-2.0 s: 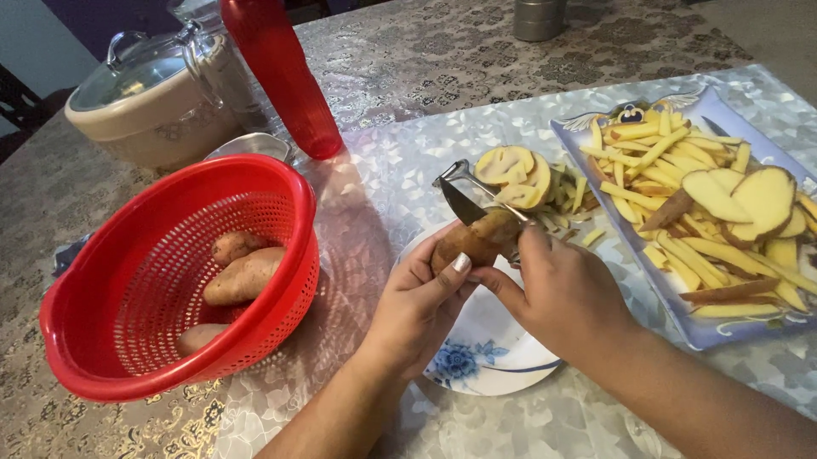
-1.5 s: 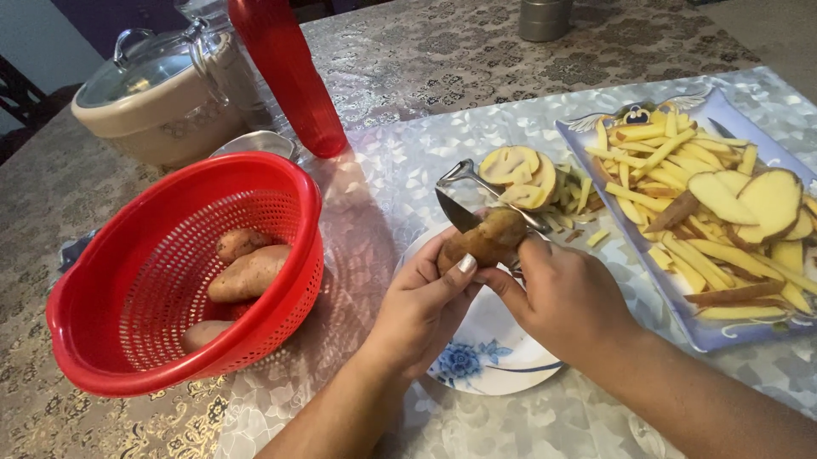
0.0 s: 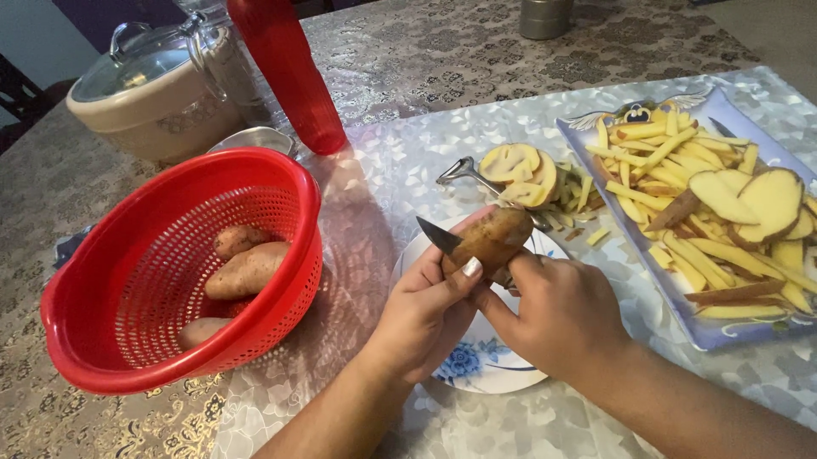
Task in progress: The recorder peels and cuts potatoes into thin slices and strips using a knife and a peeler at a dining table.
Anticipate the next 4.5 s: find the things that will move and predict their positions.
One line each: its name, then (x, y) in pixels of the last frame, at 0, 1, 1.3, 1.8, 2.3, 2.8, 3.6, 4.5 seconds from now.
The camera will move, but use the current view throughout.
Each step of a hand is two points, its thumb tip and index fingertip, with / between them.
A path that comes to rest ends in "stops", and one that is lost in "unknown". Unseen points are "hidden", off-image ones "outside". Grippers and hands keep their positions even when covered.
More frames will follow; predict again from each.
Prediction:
knife with light blue handle: (449, 242) (448, 251) (446, 249) (441, 272) (460, 279) (525, 202) (509, 270) (480, 276)
potato: (490, 241) (487, 243) (488, 240) (483, 251) (461, 279) (470, 281) (487, 290) (489, 294)
potato half with brown skin: hidden hidden hidden hidden (509, 228) (520, 248) stops
left hand: (476, 265)/(492, 212) (425, 234)/(503, 224) (432, 238)/(508, 229) (431, 229)/(495, 212) (459, 243)/(485, 245) (463, 250)/(457, 240) (473, 309)/(473, 305) (464, 309)/(464, 310)
right hand: (475, 293)/(507, 284) (457, 297)/(504, 295) (463, 291)/(495, 302) (454, 302)/(509, 323) (478, 278)/(504, 317) (538, 215)/(545, 260) (545, 297)/(506, 256) (554, 308)/(494, 278)

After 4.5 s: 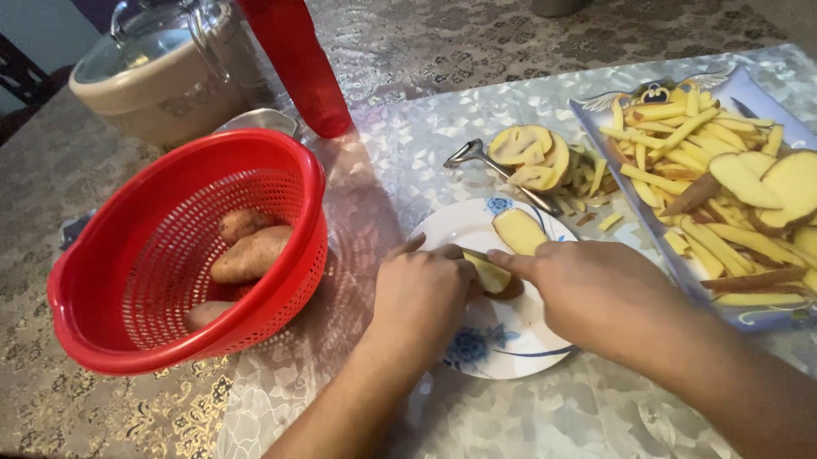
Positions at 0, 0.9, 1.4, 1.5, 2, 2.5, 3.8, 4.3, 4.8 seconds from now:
knife with light blue handle: (483, 258) (472, 258) (473, 256) (471, 257) (522, 286) (519, 289) (551, 297) (487, 277) (480, 275)
left hand: (466, 291)/(466, 292) (474, 317)/(474, 309) (480, 316)/(476, 299) (482, 313)/(478, 300) (481, 310)/(480, 306) (475, 319)/(476, 315) (464, 294)/(449, 289) stops
right hand: (558, 290)/(497, 260) (548, 309)/(490, 265) (532, 319)/(494, 263) (525, 313)/(485, 260) (625, 327)/(543, 282) (617, 339)/(543, 284) (657, 356)/(582, 304) (571, 333)/(509, 281) (562, 326)/(501, 281)

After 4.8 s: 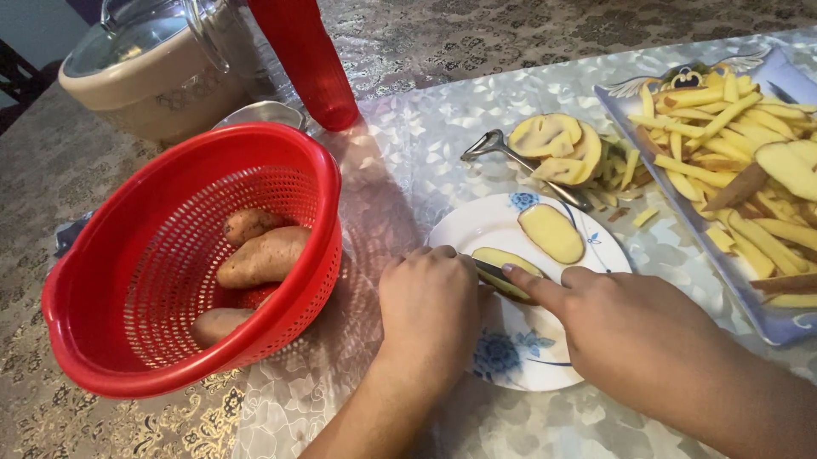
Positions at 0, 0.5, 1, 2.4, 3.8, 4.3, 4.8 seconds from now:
knife with light blue handle: (497, 273) (503, 285) (513, 286) (534, 223) (521, 260) stops
potato: (507, 274) (507, 272) (508, 273) (512, 289) (502, 290) (504, 290) (504, 302)
potato half with brown skin: (551, 233) (551, 233) (551, 233) (536, 246) (529, 238) stops
left hand: (481, 294)/(463, 285) (473, 283)/(477, 284) (472, 287)/(478, 289) (501, 309)/(496, 271) (491, 310)/(494, 286) (490, 303)/(494, 285) (497, 322)/(489, 303)
right hand: (586, 327)/(518, 279) (573, 320)/(518, 285) (606, 340)/(534, 294) (536, 258)/(546, 210) (525, 301)/(532, 274) (523, 294)/(528, 281) (527, 303)/(513, 281)

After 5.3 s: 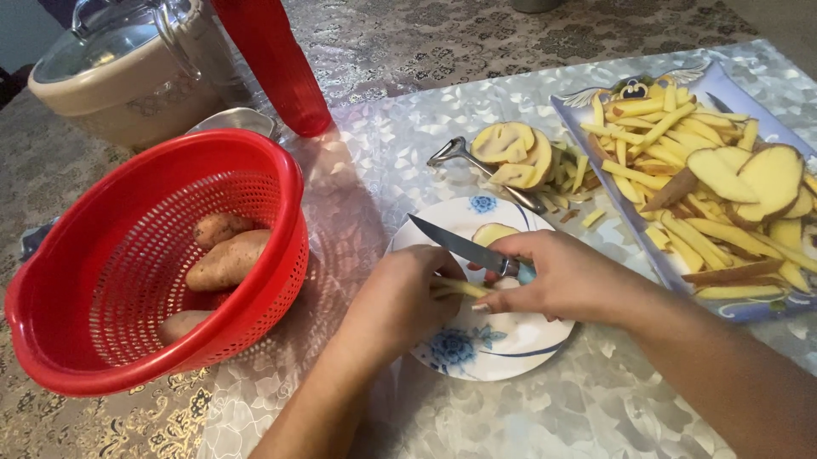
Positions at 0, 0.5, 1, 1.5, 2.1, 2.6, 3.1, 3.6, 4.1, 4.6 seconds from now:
knife with light blue handle: (483, 256) (515, 216) (656, 120) (642, 122) (511, 238) (515, 225) (490, 250) (477, 250) (469, 254) (487, 268)
potato: (460, 289) (471, 241) (616, 141) hidden hidden hidden hidden hidden hidden hidden
potato half with brown skin: (494, 236) (494, 236) (494, 236) (494, 236) (494, 236) (487, 278) (471, 269) (474, 273) (472, 270) (499, 288)
left hand: (448, 302)/(456, 279) (474, 271)/(474, 235) (485, 286)/(491, 232) (461, 257)/(467, 244) (420, 238)/(412, 232) (481, 294)/(499, 279) (460, 282)/(476, 279) (461, 289)/(468, 286) (466, 290)/(470, 283) (486, 310)/(494, 302)
right hand: (485, 310)/(482, 283) (496, 256)/(489, 243) (634, 164)/(656, 147) (656, 162)/(664, 139) (509, 273)/(509, 267) (532, 256)/(523, 224) (536, 278)/(487, 234) (544, 279)/(484, 245) (536, 280)/(476, 253) (564, 302)/(492, 268)

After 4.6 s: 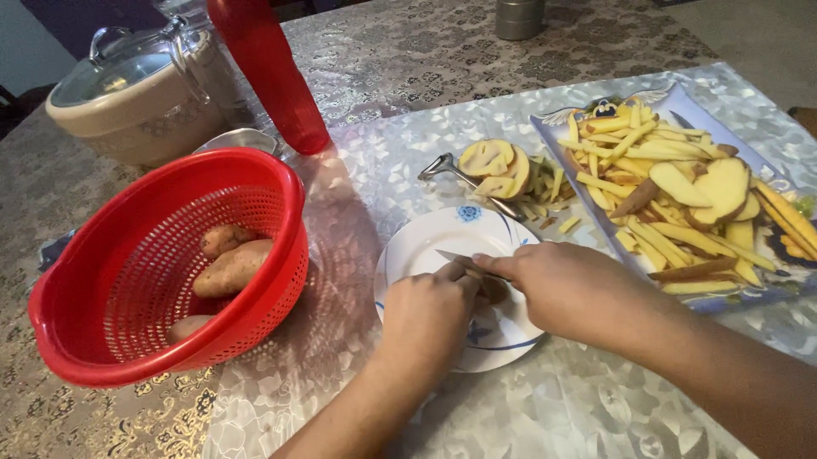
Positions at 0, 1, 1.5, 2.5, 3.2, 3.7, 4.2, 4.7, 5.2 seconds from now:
knife with light blue handle: (467, 263) (469, 266) (447, 261) (468, 271) (451, 253) (494, 231) (484, 232) (467, 259) (451, 266)
potato half with brown skin: (484, 287) (469, 279) (459, 277) (471, 277) (459, 266) (467, 268) (463, 274) (451, 276) (456, 278)
left hand: (467, 301)/(475, 294) (470, 316)/(468, 298) (471, 319)/(466, 281) (468, 321)/(464, 294) (445, 302)/(445, 289) (446, 284)/(438, 256) (441, 280)/(447, 264) (431, 285)/(433, 279) (426, 286)/(437, 283)
right hand: (536, 291)/(473, 263) (541, 306)/(486, 270) (513, 305)/(473, 270) (545, 323)/(487, 281) (524, 282)/(461, 256) (502, 267)/(505, 225) (500, 264)/(499, 227) (510, 290)/(478, 245) (523, 312)/(474, 269)

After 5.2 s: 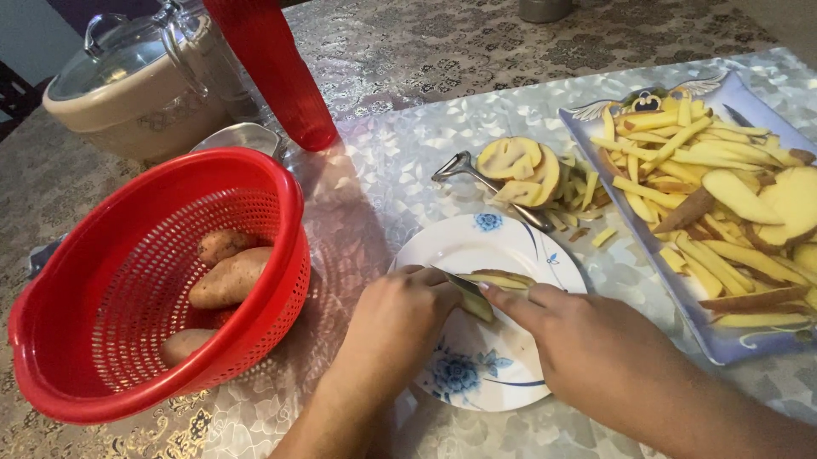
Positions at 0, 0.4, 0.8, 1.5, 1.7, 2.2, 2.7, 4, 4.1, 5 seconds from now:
knife with light blue handle: (468, 286) (472, 285) (532, 303) (481, 296) (476, 293) (502, 316) (516, 255) (511, 239) (512, 236) (495, 259)
potato half with brown skin: (475, 300) (476, 301) (477, 304) (472, 293) (468, 295) (477, 300) (473, 302) (482, 275) (483, 271) (495, 287)
left hand: (442, 312)/(453, 307) (439, 315)/(457, 308) (441, 314)/(451, 311) (437, 307)/(447, 301) (438, 309)/(446, 303) (438, 308)/(444, 303) (426, 308)/(434, 272) (447, 279)/(453, 277) (445, 276)/(449, 270) (456, 297)/(476, 272)
right hand: (551, 342)/(495, 289) (550, 333)/(489, 293) (654, 370)/(564, 316) (535, 348)/(492, 306) (537, 345)/(493, 308) (616, 367)/(526, 316) (530, 301)/(533, 253) (497, 284)/(491, 263) (497, 283)/(492, 263) (502, 304)/(492, 242)

